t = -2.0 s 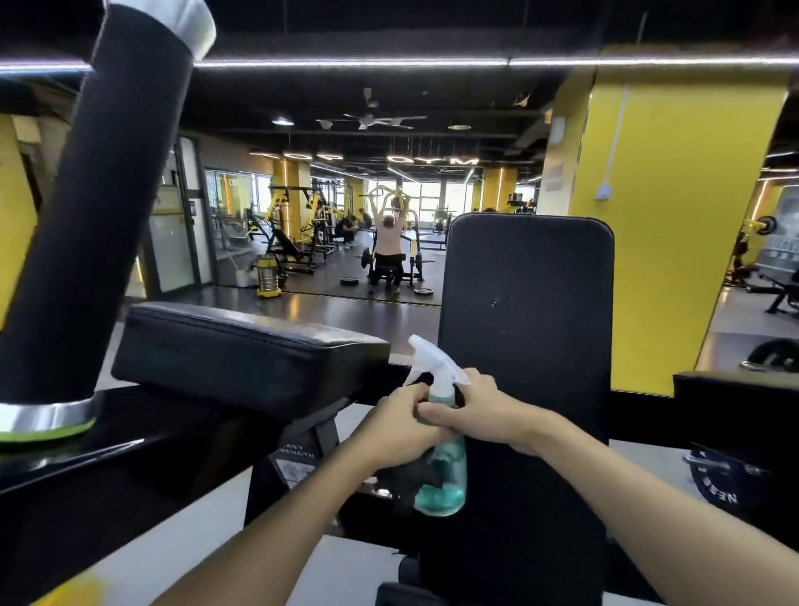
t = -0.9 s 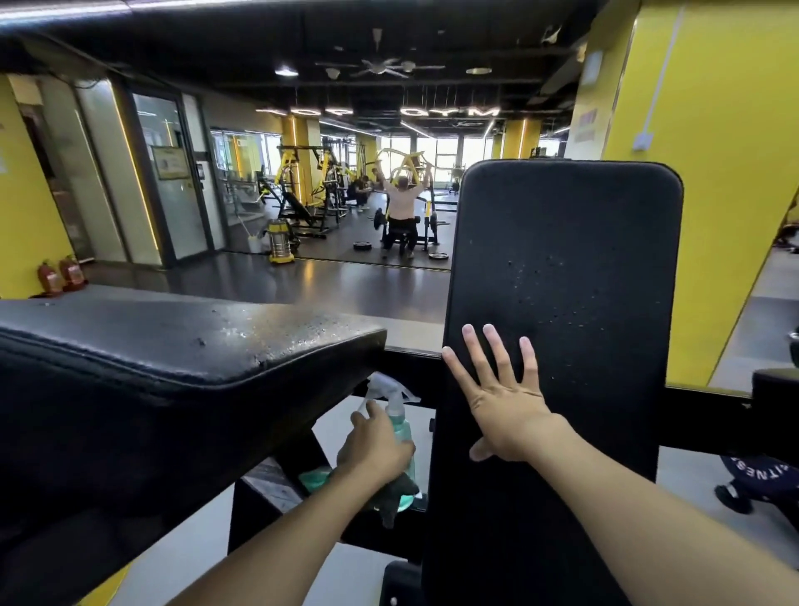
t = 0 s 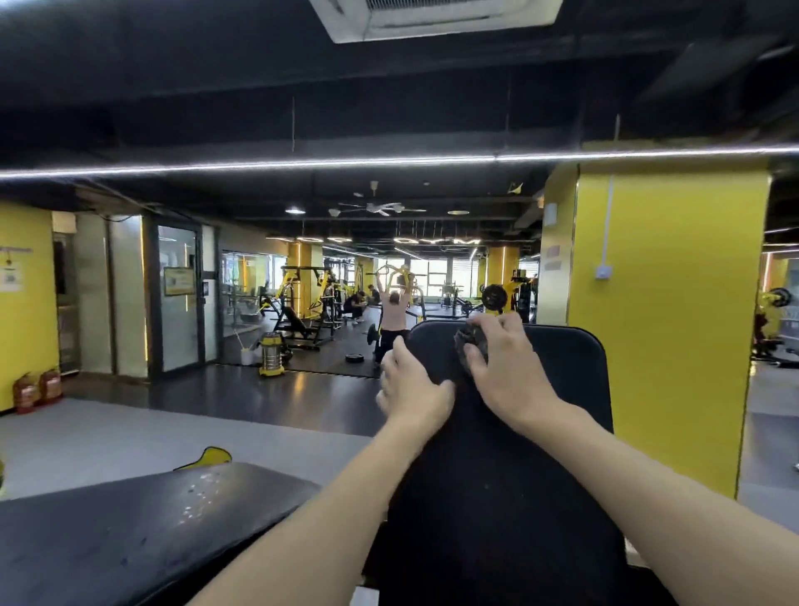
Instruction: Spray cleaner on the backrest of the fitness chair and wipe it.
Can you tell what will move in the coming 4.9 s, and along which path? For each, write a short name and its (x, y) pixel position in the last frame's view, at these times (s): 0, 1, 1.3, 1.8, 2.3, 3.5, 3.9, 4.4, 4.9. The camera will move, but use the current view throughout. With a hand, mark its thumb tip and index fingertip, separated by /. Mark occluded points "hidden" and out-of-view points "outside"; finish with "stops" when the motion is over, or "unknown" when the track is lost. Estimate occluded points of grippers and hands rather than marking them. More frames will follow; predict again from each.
small dark grey cloth: (469, 346) (428, 332) (437, 333) (425, 342) (431, 336) (444, 333) (437, 352) (441, 356) (467, 331)
left hand: (447, 380)/(403, 340) (453, 391)/(421, 361) (453, 391)/(421, 359) (447, 394)/(417, 357) (450, 390)/(417, 359) (453, 390)/(415, 356) (460, 415)/(414, 353) (465, 412)/(423, 357) (465, 410)/(421, 357)
right hand: (468, 342)/(467, 318) (448, 344)/(432, 318) (459, 339)/(434, 315) (440, 357)/(424, 343) (451, 357)/(429, 338) (458, 358)/(440, 336) (442, 381)/(429, 361) (466, 374)/(441, 353) (488, 348)/(468, 322)

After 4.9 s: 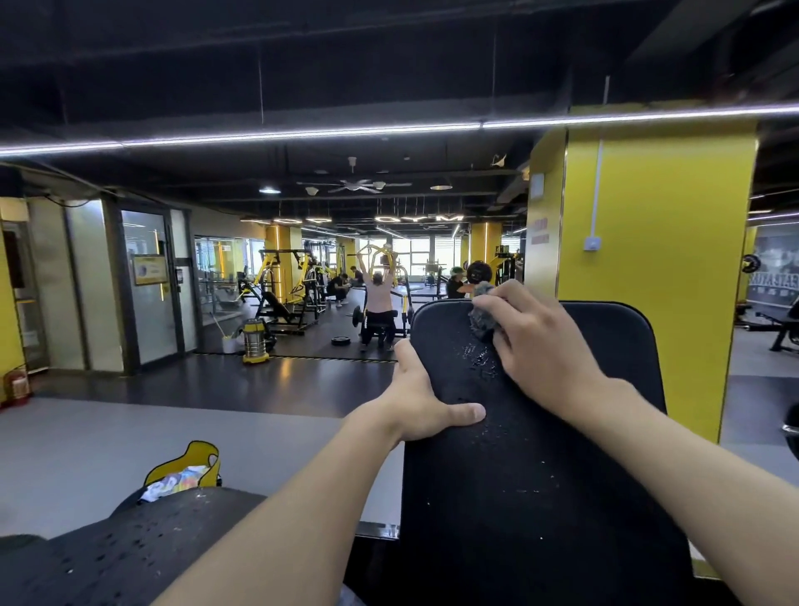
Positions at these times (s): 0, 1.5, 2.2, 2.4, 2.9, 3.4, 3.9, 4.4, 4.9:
small dark grey cloth: (482, 312) (513, 317) (549, 298) (500, 349) (559, 304) (529, 351) (592, 318) (602, 328) (591, 364)
right hand: (508, 332)/(483, 302) (525, 333)/(518, 322) (555, 325)/(547, 316) (518, 380)/(509, 376) (563, 330)/(555, 321) (537, 382)/(527, 375) (600, 352)/(585, 337) (601, 369)/(591, 360) (596, 395)/(594, 391)

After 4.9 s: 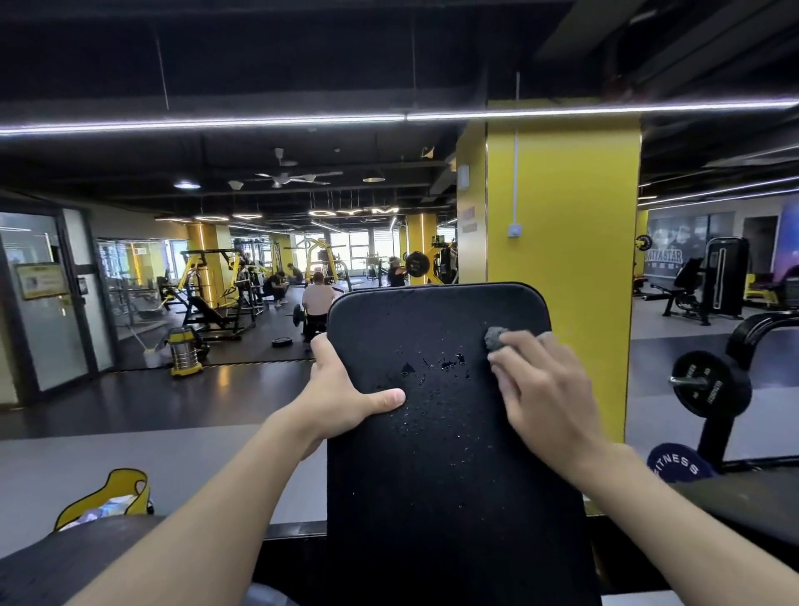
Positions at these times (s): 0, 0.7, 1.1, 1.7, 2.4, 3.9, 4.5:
small dark grey cloth: (497, 340) (485, 370) (481, 360) (467, 356) (438, 365) (424, 328) (390, 369)
left hand: (402, 392)/(339, 335) (401, 390)/(339, 335) (405, 393)/(342, 337) (402, 388)/(343, 340) (404, 392)/(345, 341) (373, 397)/(323, 339) (398, 422)/(318, 341)
right hand: (503, 368)/(500, 364) (494, 396)/(482, 380) (492, 382)/(479, 369) (470, 387)/(461, 371) (443, 394)/(434, 372) (436, 351)/(422, 336) (415, 392)/(394, 378)

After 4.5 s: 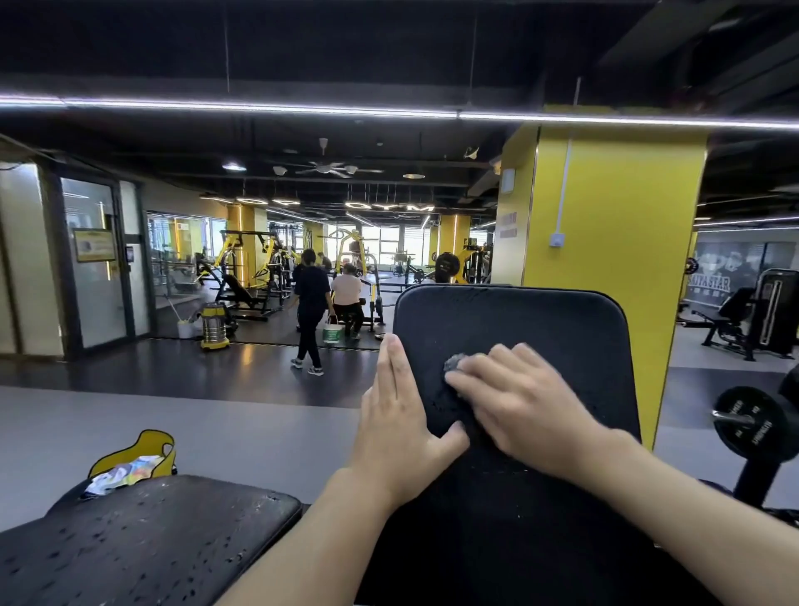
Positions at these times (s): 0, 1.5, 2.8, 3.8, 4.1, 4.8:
small dark grey cloth: (456, 367) (424, 372) (436, 344) (472, 369) (483, 375) (515, 379)
left hand: (464, 421)/(387, 330) (464, 459)/(384, 341) (475, 476)/(376, 359) (482, 492)/(382, 363) (485, 491)/(383, 362) (462, 434)/(386, 365)
right hand: (480, 394)/(458, 376) (439, 408)/(422, 395) (461, 379)/(431, 360) (497, 404)/(467, 383) (509, 406)/(480, 386) (545, 412)/(514, 391)

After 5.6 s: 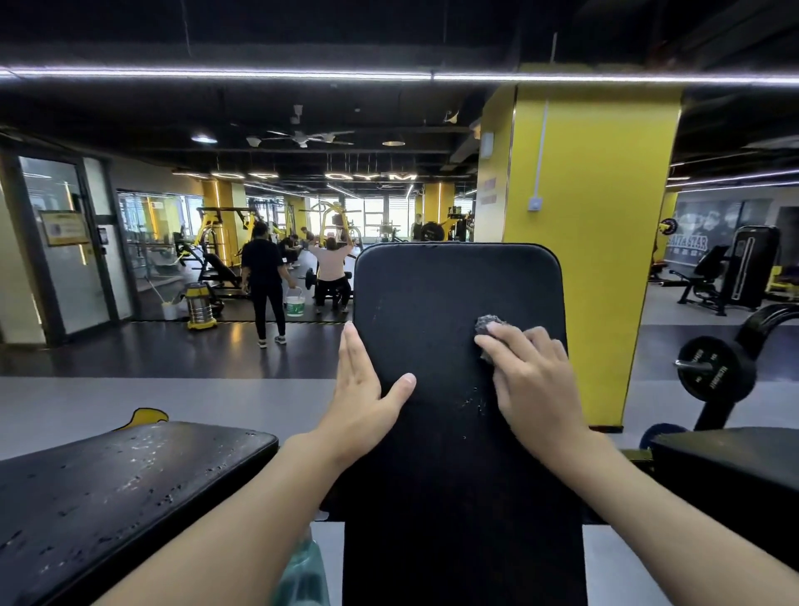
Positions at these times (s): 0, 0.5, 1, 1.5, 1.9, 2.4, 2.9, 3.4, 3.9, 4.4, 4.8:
small dark grey cloth: (488, 330) (469, 375) (509, 337) (523, 351) (521, 370) (569, 368) (509, 354) (535, 364) (546, 378) (564, 423) (560, 420)
left hand: (410, 376)/(352, 320) (411, 377)/(351, 318) (410, 379)/(351, 321) (409, 378)/(352, 320) (405, 373)/(349, 321) (596, 378)/(561, 324) (504, 391)/(516, 347) (506, 369)/(520, 362) (514, 382)/(534, 368) (532, 439)/(561, 427) (537, 434)/(558, 428)
right hand: (504, 358)/(484, 338) (485, 403)/(459, 387) (532, 365)/(507, 348) (533, 391)/(512, 367) (530, 410)/(509, 385) (560, 361)/(548, 352) (593, 397)/(551, 356) (594, 417)/(546, 360) (599, 425)/(554, 348) (595, 430)/(562, 352) (593, 424)/(554, 352)

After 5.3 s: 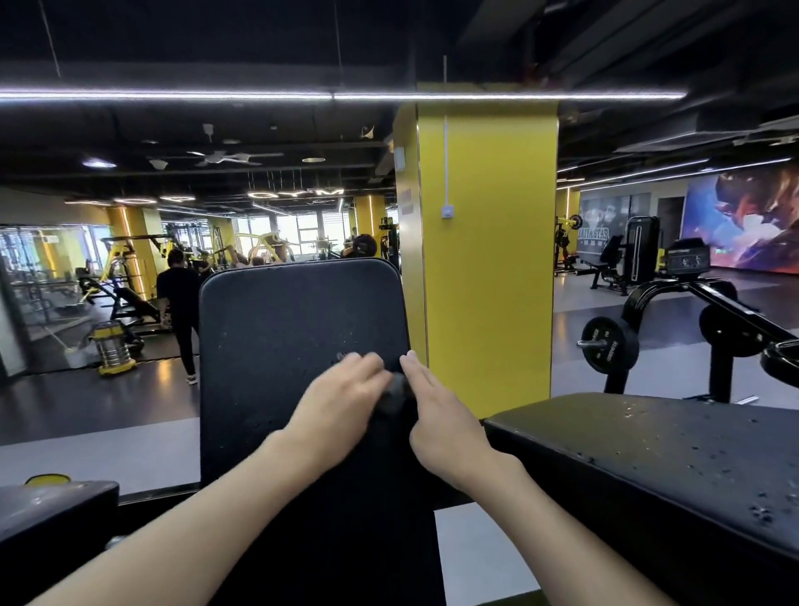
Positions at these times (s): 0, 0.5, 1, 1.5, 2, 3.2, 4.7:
small dark grey cloth: (391, 391) (394, 404) (388, 434) (346, 378) (361, 442) (323, 452) (280, 432)
left hand: (362, 397)/(382, 389) (364, 422)/(384, 406) (354, 437)/(375, 434) (310, 387)/(330, 379) (324, 455)/(343, 446) (281, 465)/(314, 436) (236, 448)/(263, 421)
right hand: (434, 419)/(400, 350) (419, 413)/(398, 361) (415, 405)/(395, 376) (411, 389)/(366, 347) (400, 407)/(366, 353) (370, 458)/(344, 350) (303, 489)/(301, 364)

